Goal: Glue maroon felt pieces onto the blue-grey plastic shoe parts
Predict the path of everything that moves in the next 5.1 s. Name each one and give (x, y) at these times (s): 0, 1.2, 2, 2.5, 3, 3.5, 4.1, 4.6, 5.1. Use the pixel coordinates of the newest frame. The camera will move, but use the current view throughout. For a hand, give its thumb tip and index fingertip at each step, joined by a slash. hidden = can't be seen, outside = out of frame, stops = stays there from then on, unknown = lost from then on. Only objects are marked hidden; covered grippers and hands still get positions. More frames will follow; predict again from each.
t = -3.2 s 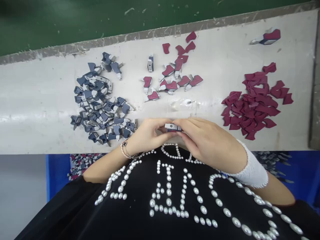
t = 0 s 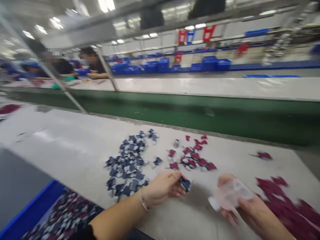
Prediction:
blue-grey plastic shoe part: (185, 183) (186, 190) (191, 205) (190, 205) (190, 203) (187, 200) (188, 202) (188, 206) (185, 189)
clear plastic glue bottle: hidden (227, 192) (215, 200) (215, 203) (214, 205) (217, 209) (218, 204) (211, 203) (250, 203)
left hand: (184, 171)/(186, 180) (197, 204)/(187, 188) (200, 221)/(191, 203) (199, 224)/(191, 203) (200, 224)/(191, 202) (192, 214)/(188, 197) (190, 217)/(197, 188) (192, 222)/(199, 189) (189, 208)/(186, 184)

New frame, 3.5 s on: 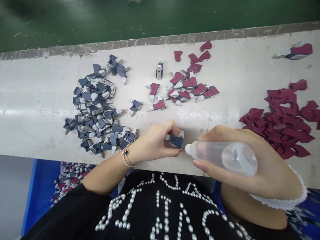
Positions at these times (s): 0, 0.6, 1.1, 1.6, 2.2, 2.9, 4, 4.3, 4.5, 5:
blue-grey plastic shoe part: (175, 140) (176, 142) (177, 145) (171, 136) (160, 165) (177, 141) (182, 144) (180, 147) (179, 148) (182, 145)
clear plastic glue bottle: (222, 156) (226, 149) (214, 151) (289, 136) (226, 124) (193, 124) stops
maroon felt piece: hidden hidden hidden hidden hidden hidden (224, 147) (210, 160) (197, 161) (202, 150)
left hand: (181, 151)/(176, 138) (179, 154)/(188, 125) (181, 158)/(191, 126) (178, 158)/(174, 127) (108, 232)/(162, 143) (187, 151)/(175, 138) (190, 154)/(179, 143) (188, 161)/(175, 147) (184, 156)/(174, 147) (188, 155)/(180, 146)
right hand: (195, 159)/(204, 157) (195, 151)/(204, 147) (184, 154)/(192, 148) (247, 142)/(252, 117) (222, 124)/(219, 111) (231, 119)/(232, 104) (220, 152)/(207, 144) (206, 164)/(205, 159) (199, 163)/(189, 160) (205, 154)/(204, 155)

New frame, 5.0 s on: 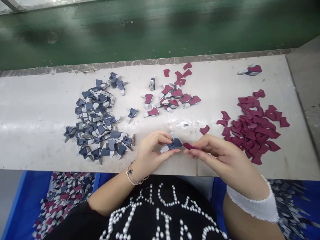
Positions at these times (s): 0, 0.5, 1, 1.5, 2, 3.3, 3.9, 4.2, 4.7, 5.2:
blue-grey plastic shoe part: (173, 144) (170, 141) (171, 142) (174, 144) (175, 145) (176, 149) stops
maroon felt piece: (189, 146) (172, 155) (174, 147) (175, 146) (176, 148) (176, 153) (177, 153) (177, 154) (177, 154) (177, 151)
left hand: (179, 152)/(171, 144) (174, 147)/(167, 140) (176, 149)/(169, 143) (181, 154)/(173, 145) (181, 158)/(174, 148) (182, 162)/(177, 151) (182, 163)/(177, 151) (182, 163)/(177, 152) (182, 164)/(177, 152) (179, 160)/(174, 149)
right hand: (191, 149)/(191, 151) (179, 155)/(175, 159) (178, 146)/(182, 149) (179, 142)/(183, 147) (180, 142)/(178, 140) (179, 149)/(177, 149) (182, 148)/(180, 150) (183, 150)/(182, 152) (182, 150)/(182, 153) (181, 152)/(174, 144)

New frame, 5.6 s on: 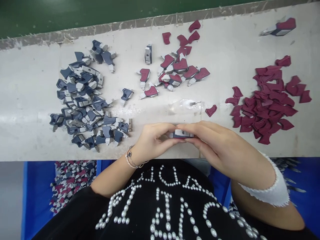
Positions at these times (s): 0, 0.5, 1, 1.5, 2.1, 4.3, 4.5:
blue-grey plastic shoe part: (181, 134) (178, 136) (179, 140) (180, 137) (178, 146) (155, 73) (155, 73)
blue-grey plastic shoe part: (127, 95) (127, 95) (127, 95) (127, 95) (127, 95) (173, 122) (173, 122)
clear plastic glue bottle: (183, 105) (183, 105) (183, 105) (183, 105) (183, 105) hidden (227, 115)
maroon felt piece: (182, 138) hidden hidden hidden (177, 150) (155, 71) (155, 71)
left hand: (185, 142)/(181, 133) (184, 144)/(177, 142) (185, 149)/(178, 142) (182, 146)/(180, 140) (188, 166)/(170, 146) (181, 134)/(178, 114) (181, 132)/(179, 114)
right hand: (191, 138)/(175, 131) (189, 139)/(172, 134) (189, 142)/(174, 137) (173, 141)/(174, 136) (184, 151)/(181, 142) unknown

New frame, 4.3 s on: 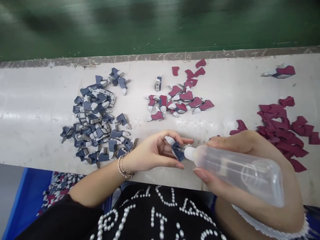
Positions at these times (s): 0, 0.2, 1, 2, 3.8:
clear plastic glue bottle: hidden (230, 169) (226, 176) (233, 184) (231, 183)
left hand: (184, 168)/(182, 146) (184, 166)/(183, 147) (184, 164)/(181, 147) (183, 158)/(177, 141) (183, 164)/(179, 142)

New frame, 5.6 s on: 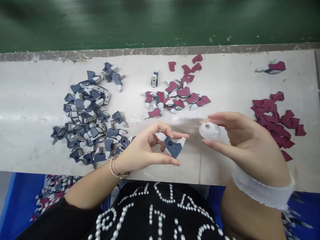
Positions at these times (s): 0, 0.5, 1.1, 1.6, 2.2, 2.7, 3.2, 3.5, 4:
blue-grey plastic shoe part: (173, 146) (172, 152) (176, 155) (176, 143) (179, 144) (180, 144) (181, 149) (183, 155) (183, 156)
clear plastic glue bottle: (214, 133) (194, 130) stops
maroon felt piece: (211, 136) (212, 136) (207, 143) (205, 160) (194, 161) (182, 151) (183, 153) (186, 160) (185, 161)
left hand: (177, 166)/(170, 139) (177, 174)/(169, 145) (178, 173)/(175, 151) (180, 156)/(175, 142) (181, 153)/(178, 143) (182, 154)/(178, 148) (185, 161)/(182, 154) (189, 171)/(184, 160) (188, 172)/(182, 160)
right hand: (203, 138)/(207, 121) (210, 138)/(211, 131) (205, 143)/(198, 142) (208, 157)/(201, 159) (200, 162)/(195, 163) (188, 151)/(189, 155) (188, 154)/(193, 155) (192, 154)/(186, 157) (190, 156)/(185, 155)

